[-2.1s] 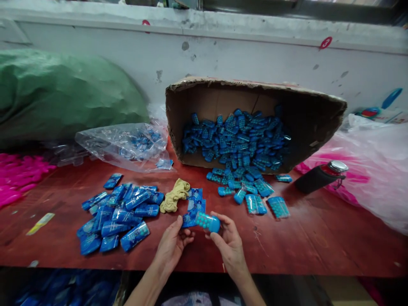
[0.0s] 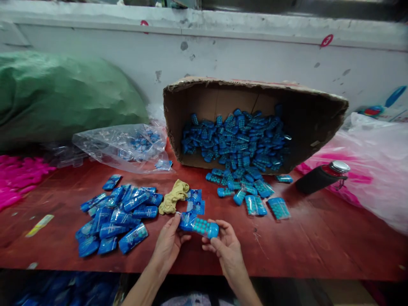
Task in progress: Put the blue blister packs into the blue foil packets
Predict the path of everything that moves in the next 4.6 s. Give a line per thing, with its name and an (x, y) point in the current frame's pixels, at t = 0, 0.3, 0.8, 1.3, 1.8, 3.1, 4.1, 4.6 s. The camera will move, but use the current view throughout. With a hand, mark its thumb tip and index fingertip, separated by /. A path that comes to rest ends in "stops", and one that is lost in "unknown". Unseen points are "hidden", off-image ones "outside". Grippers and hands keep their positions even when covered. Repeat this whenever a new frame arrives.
blue blister pack: (205, 228) (206, 227) (202, 232) (196, 237) (196, 248) (203, 243) hidden hidden
blue foil packet: (187, 221) (188, 222) (188, 227) (188, 224) (192, 232) (196, 234) (117, 209) (115, 215)
left hand: (182, 215)/(183, 217) (183, 215)/(186, 219) (185, 218)/(186, 222) (189, 220)/(189, 224) (192, 228)/(200, 222) (199, 232)/(206, 228) (133, 205)/(113, 190) (176, 199)/(176, 193)
right hand: (211, 238)/(216, 224) (210, 239)/(215, 223) (207, 244)/(210, 226) (197, 251)/(197, 236) (197, 258)/(205, 215) (202, 250)/(201, 221) (186, 203)/(187, 188) (194, 205)/(192, 196)

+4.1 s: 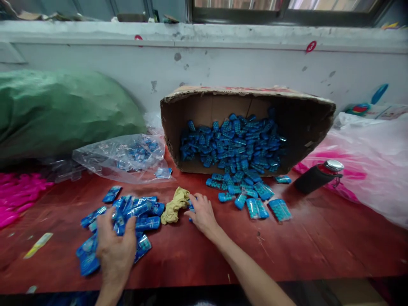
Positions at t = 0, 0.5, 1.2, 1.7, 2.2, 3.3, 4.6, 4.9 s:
blue blister pack: (226, 197) (226, 197) (226, 197) (226, 197) (226, 197) (216, 208) (204, 239) (206, 243)
blue foil packet: hidden hidden (197, 215) (195, 218) (194, 227) (197, 229) (191, 229) (195, 234)
left hand: (135, 217)/(114, 204) (177, 208)/(177, 201) (184, 211)/(179, 201) (195, 224)/(189, 220) (198, 224)/(197, 228) (194, 229)/(196, 233) (194, 229)/(197, 230) (196, 233)/(199, 229)
right hand: (188, 211)/(188, 196) (196, 212)/(194, 203) (209, 215)/(207, 217) (204, 219)/(200, 216) (203, 221)/(203, 228) (220, 210)/(214, 209) (206, 248)/(206, 236) (208, 247)/(208, 224)

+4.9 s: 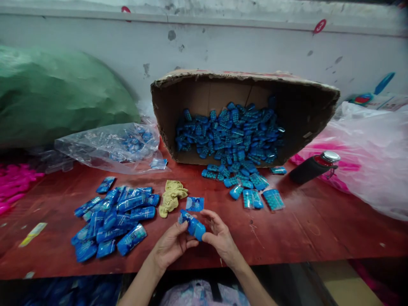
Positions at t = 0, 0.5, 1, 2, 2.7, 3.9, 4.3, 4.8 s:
blue blister pack: (199, 231) (199, 238) (200, 240) (200, 235) (201, 232) (196, 226) (196, 230) (200, 237)
left hand: (190, 222)/(193, 219) (192, 224)/(199, 219) (193, 231)/(202, 223) (196, 225)/(201, 219) (196, 224)/(201, 219) (181, 212)/(182, 214) (191, 218)/(192, 218) (195, 224)/(199, 220)
right hand: (201, 236)/(202, 213) (202, 253)/(199, 211) (203, 259)/(197, 211) (200, 246)/(198, 210) (201, 239)/(197, 211) (195, 232)/(198, 229) (196, 237)/(198, 228) (198, 252)/(196, 214)

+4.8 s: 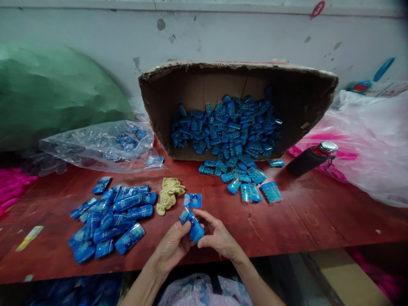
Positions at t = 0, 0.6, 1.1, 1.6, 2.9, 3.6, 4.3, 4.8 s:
blue foil packet: (191, 224) (190, 221) (190, 221) (106, 201) (113, 197) stops
blue blister pack: (234, 185) (234, 185) (234, 185) (234, 185) (234, 185) (234, 185) (221, 191) (206, 197)
blue foil packet: (193, 201) (193, 201) (193, 201) (190, 201) (188, 204) (187, 208) (192, 211) (186, 213)
left hand: (192, 221)/(196, 216) (193, 220)/(199, 217) (194, 223)/(198, 218) (122, 199)/(100, 188) (190, 213)/(186, 209) (190, 208)/(189, 210) (189, 212)/(189, 215) (184, 215)/(184, 218)
right hand: (195, 249)/(193, 211) (196, 235)/(194, 212) (197, 229)/(193, 212) (191, 208)/(188, 198) (194, 205)/(194, 207) (193, 203)/(194, 211) (222, 193)/(221, 191) (212, 203)/(212, 197)

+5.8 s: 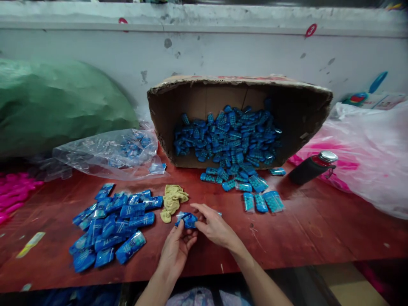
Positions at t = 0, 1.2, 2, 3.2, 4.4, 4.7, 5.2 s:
blue blister pack: (217, 214) (204, 216) (193, 232) (201, 242) hidden hidden hidden
blue foil packet: (187, 220) (186, 225) (181, 222) (195, 230) (128, 210) hidden hidden
left hand: (186, 222)/(186, 223) (187, 224)/(186, 226) (185, 220)/(186, 221) (194, 230)/(202, 223) (140, 210)/(123, 198) (178, 210)/(172, 197) (163, 199)/(167, 196)
right hand: (199, 221)/(189, 205) (210, 216)/(211, 204) (195, 243)/(194, 227) (204, 251)/(199, 214) (189, 214)/(190, 196) (176, 201)/(174, 195) (168, 184)/(169, 186)

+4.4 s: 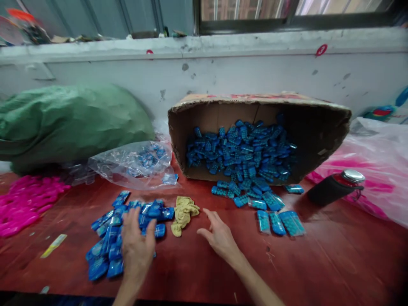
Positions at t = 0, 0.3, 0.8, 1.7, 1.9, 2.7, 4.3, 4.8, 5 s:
pile of filled blue packets: (124, 234) (124, 234) (124, 234) (134, 238) (126, 247) (120, 251) hidden hidden hidden
clear plastic bag of packets: (136, 164) (136, 164) (136, 164) (136, 164) (136, 164) (136, 164) (136, 164) (137, 160) (140, 156)
left hand: (155, 221)/(140, 206) (189, 223)/(183, 209) (176, 211)/(179, 208) (131, 198)/(133, 195) (128, 207)/(133, 204) (133, 207)/(137, 203) unknown
right hand: (200, 229)/(202, 210) (187, 214)/(186, 207) (180, 196)/(181, 197) (148, 217)/(154, 205) (138, 220)/(147, 207) (133, 241)/(142, 222) (101, 265)/(104, 266) (179, 182)/(178, 185) (176, 180)/(175, 183)

